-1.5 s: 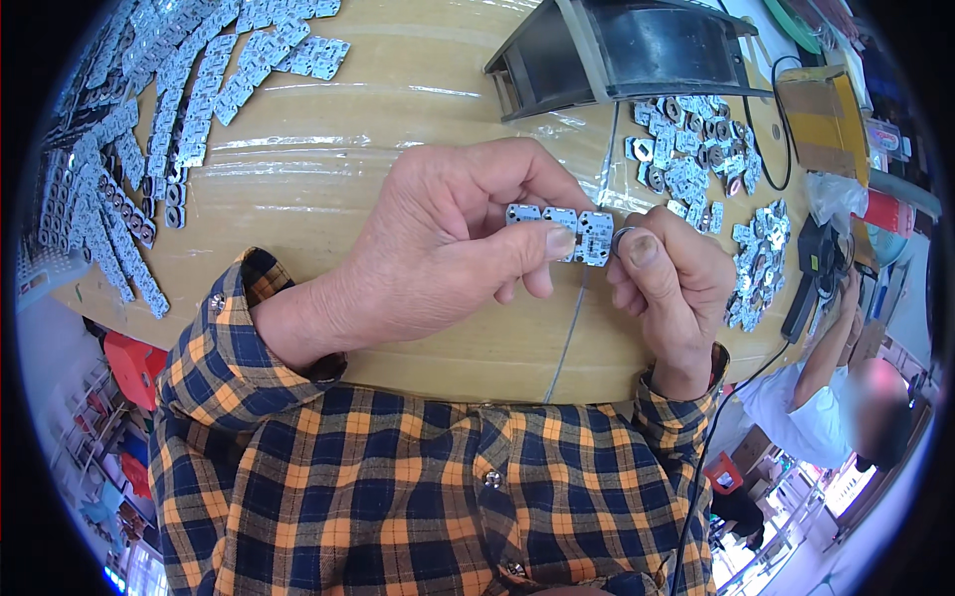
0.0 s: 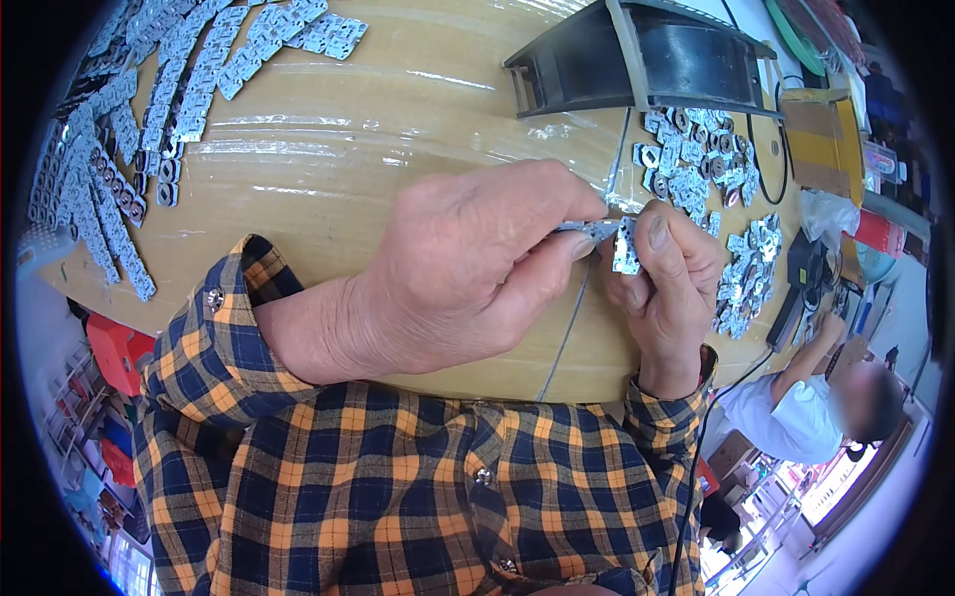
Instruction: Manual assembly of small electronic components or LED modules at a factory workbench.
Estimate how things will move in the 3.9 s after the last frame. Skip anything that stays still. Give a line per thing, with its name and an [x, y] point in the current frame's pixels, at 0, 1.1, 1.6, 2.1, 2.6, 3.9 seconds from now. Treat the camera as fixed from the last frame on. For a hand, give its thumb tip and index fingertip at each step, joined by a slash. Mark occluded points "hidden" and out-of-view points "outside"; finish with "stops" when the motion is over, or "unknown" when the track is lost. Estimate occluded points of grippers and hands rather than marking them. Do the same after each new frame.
short light-blue circuit board strip: [588, 231] [588, 214] [592, 251] [593, 262] [602, 265] [593, 248]
left hand: [571, 244]/[598, 210] [579, 224]/[594, 202] [574, 239]/[591, 232] [587, 255]/[592, 243] [585, 267]/[585, 259] [563, 246]/[582, 231]
right hand: [650, 218]/[625, 271] [659, 213]/[655, 252] [649, 238]/[631, 272] [637, 258]/[618, 280] [634, 250]/[623, 282] [634, 230]/[615, 273]

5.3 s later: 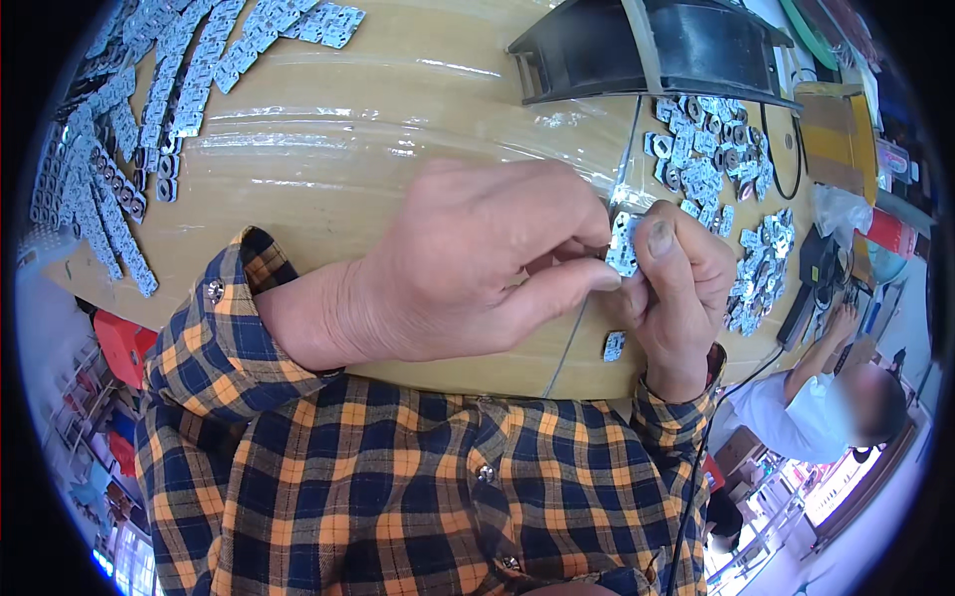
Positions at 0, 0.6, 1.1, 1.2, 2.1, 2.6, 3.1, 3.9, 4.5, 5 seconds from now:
long light-blue circuit board strip: [260, 34] [260, 34] [452, 124] [489, 199] [526, 186] [544, 255] [560, 237] [584, 233] [577, 209] [564, 214]
silver coin cell battery: hidden hidden hidden [682, 238] [620, 245] hidden hidden hidden hidden [647, 228]
left hand: [599, 272]/[597, 236] [375, 59]/[375, 34] [378, 121]/[376, 110] [446, 199]/[424, 189] [497, 171]/[506, 145] [541, 268]/[551, 226] [579, 250]/[604, 226] [571, 247]/[591, 225] [560, 223]/[599, 199] [577, 230]/[604, 204]
right hand: [654, 222]/[628, 269] [547, 288]/[572, 296] [679, 219]/[687, 220] [682, 229]/[658, 242] [624, 239]/[599, 265] [616, 254]/[601, 283] [651, 217]/[625, 263] [640, 208]/[618, 256] [668, 191]/[646, 232] [664, 215]/[638, 253]

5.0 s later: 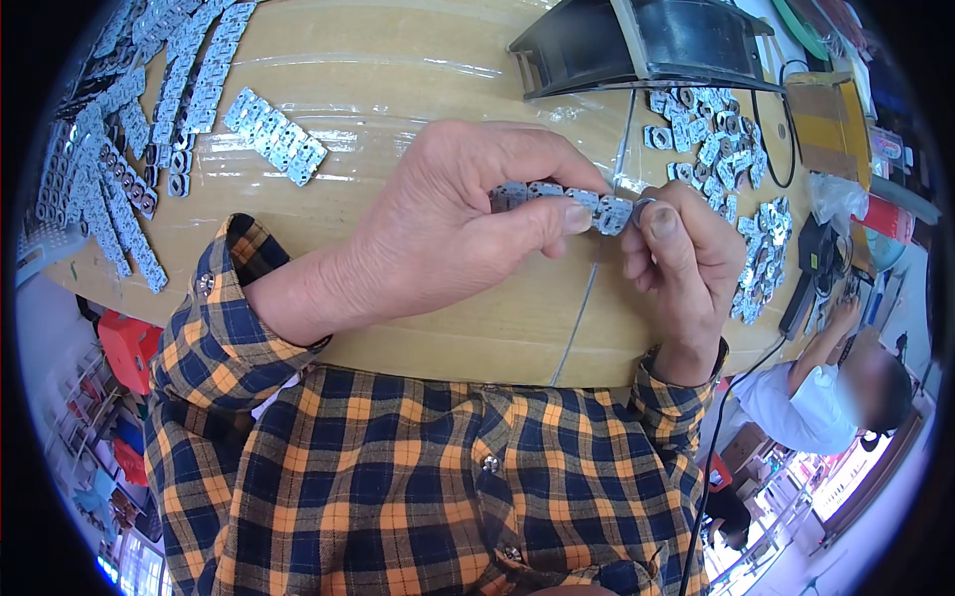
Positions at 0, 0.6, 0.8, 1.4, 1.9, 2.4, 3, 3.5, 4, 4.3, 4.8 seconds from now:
long light-blue circuit board strip: [564, 203] [576, 219] [568, 201] [558, 186] [545, 175] [558, 184] [555, 187] [556, 176] [573, 206] [589, 222] [576, 196]
silver coin cell battery: [645, 213] hidden hidden hidden hidden hidden hidden [653, 193] hidden hidden hidden
left hand: [577, 214]/[602, 190] [603, 224]/[604, 208] [583, 210]/[595, 187] [561, 193]/[587, 175] [550, 183]/[569, 159] [552, 194]/[576, 170] [574, 193]/[594, 179] [570, 178]/[592, 161] [587, 207]/[606, 193] [588, 214]/[591, 208] [559, 208]/[586, 183]
right hand: [661, 199]/[637, 238] [650, 205]/[621, 252] [651, 191]/[624, 245] [647, 195]/[622, 248] [638, 178]/[626, 237] [633, 181]/[620, 240] [662, 178]/[661, 225] [670, 179]/[654, 215] [624, 213]/[610, 238] [634, 213]/[621, 252] [639, 190]/[622, 241]

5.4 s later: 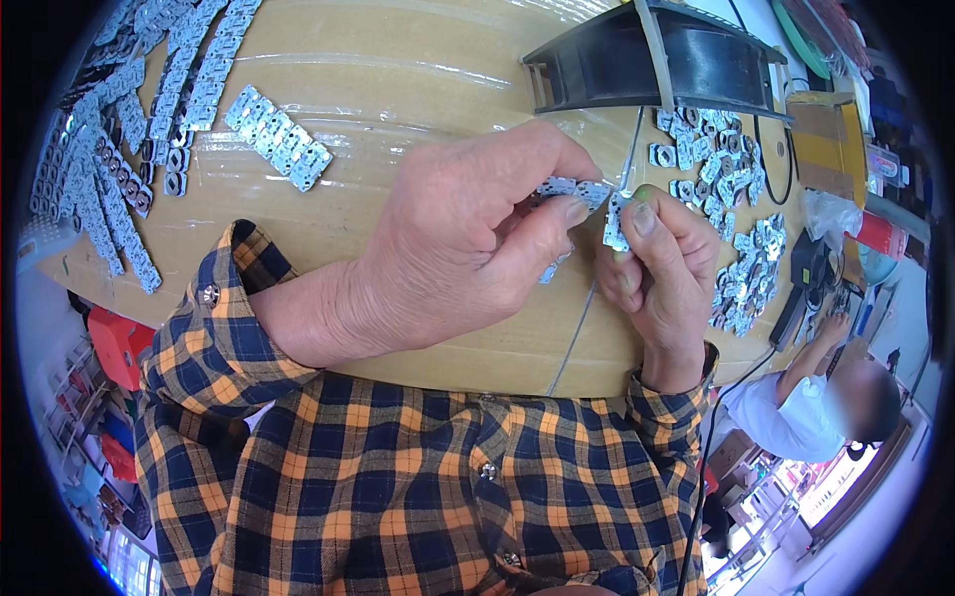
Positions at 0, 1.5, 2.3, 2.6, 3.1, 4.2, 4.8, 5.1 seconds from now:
long light-blue circuit board strip: [573, 191] [593, 211] [595, 211] [591, 206] [606, 217] [619, 238] [573, 148] [573, 148]
light-blue circuit board strip: [278, 137] [278, 137] [278, 137] [278, 137] [278, 137] [278, 137] [278, 137] [319, 149]
left hand: [555, 209]/[578, 187] [578, 223]/[600, 197] [567, 215]/[597, 192] [561, 206]/[585, 180] [590, 218]/[610, 194] [592, 265]/[598, 225] [258, 129]/[315, 73] [289, 148]/[329, 103]
right hand: [635, 204]/[622, 257] [641, 216]/[616, 261] [632, 215]/[613, 261] [633, 208]/[613, 259] [665, 206]/[637, 237] [644, 213]/[626, 266] [577, 214]/[589, 216] [614, 185]/[625, 190]

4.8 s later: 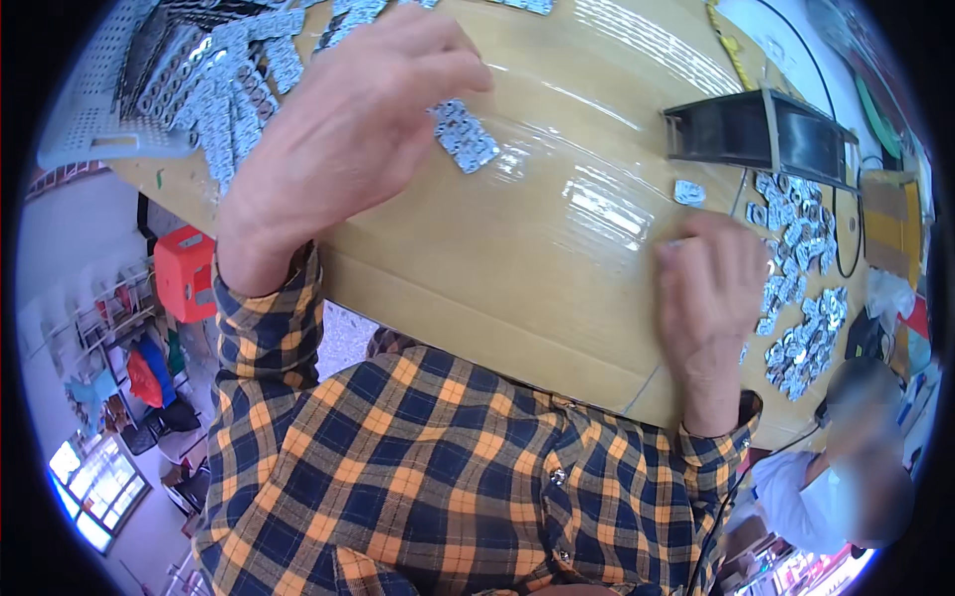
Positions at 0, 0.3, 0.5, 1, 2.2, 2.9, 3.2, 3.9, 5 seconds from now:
light-blue circuit board strip: [455, 130] [478, 141] [552, 155] [632, 193] [677, 273] [692, 252] [689, 242] [655, 262] [683, 254]
left hand: [432, 105]/[501, 74] [447, 132]/[496, 104] [520, 176]/[542, 144] [630, 171]/[630, 156] [697, 275]/[689, 272] [657, 244]/[693, 231] [658, 247]/[691, 233] [688, 279]/[692, 266] [674, 260]/[706, 241]
right hand: [678, 253]/[689, 256] [713, 232]/[722, 238] [744, 232]/[750, 237] [705, 278]/[684, 303] [733, 257]/[703, 293] [726, 253]/[699, 283] [731, 253]/[702, 285] [707, 267]/[694, 292] [735, 255]/[709, 292]

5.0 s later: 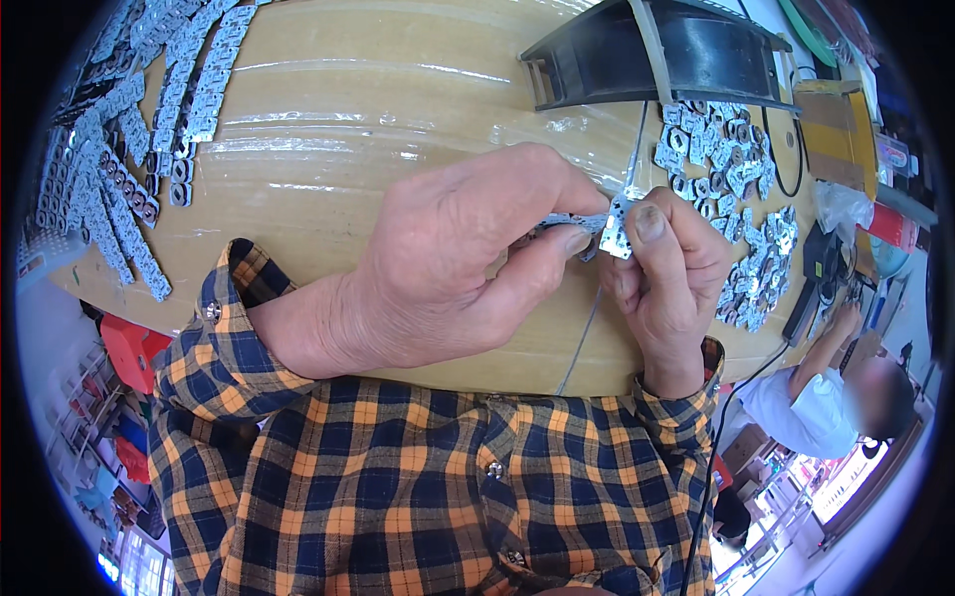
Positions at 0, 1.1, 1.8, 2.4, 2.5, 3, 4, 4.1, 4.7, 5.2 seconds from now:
light-blue circuit board strip: [570, 223] [569, 234] [571, 209] [581, 213] [569, 203] [572, 203] [586, 219] [587, 220] [592, 241] [596, 236]
left hand: [561, 232]/[595, 204] [585, 236]/[608, 215] [579, 229]/[596, 202] [564, 225]/[595, 197] [561, 222]/[587, 194] [574, 218]/[590, 197] [567, 228]/[584, 204] [567, 228]/[583, 206] [575, 241]/[587, 224] [581, 230]/[589, 210]
right hand: [644, 206]/[620, 253] [625, 233]/[609, 259] [643, 201]/[621, 255] [641, 203]/[618, 251] [643, 200]/[621, 249] [662, 190]/[652, 229] [642, 206]/[619, 259] [638, 208]/[619, 261] [643, 193]/[630, 240] [632, 224]/[605, 253]

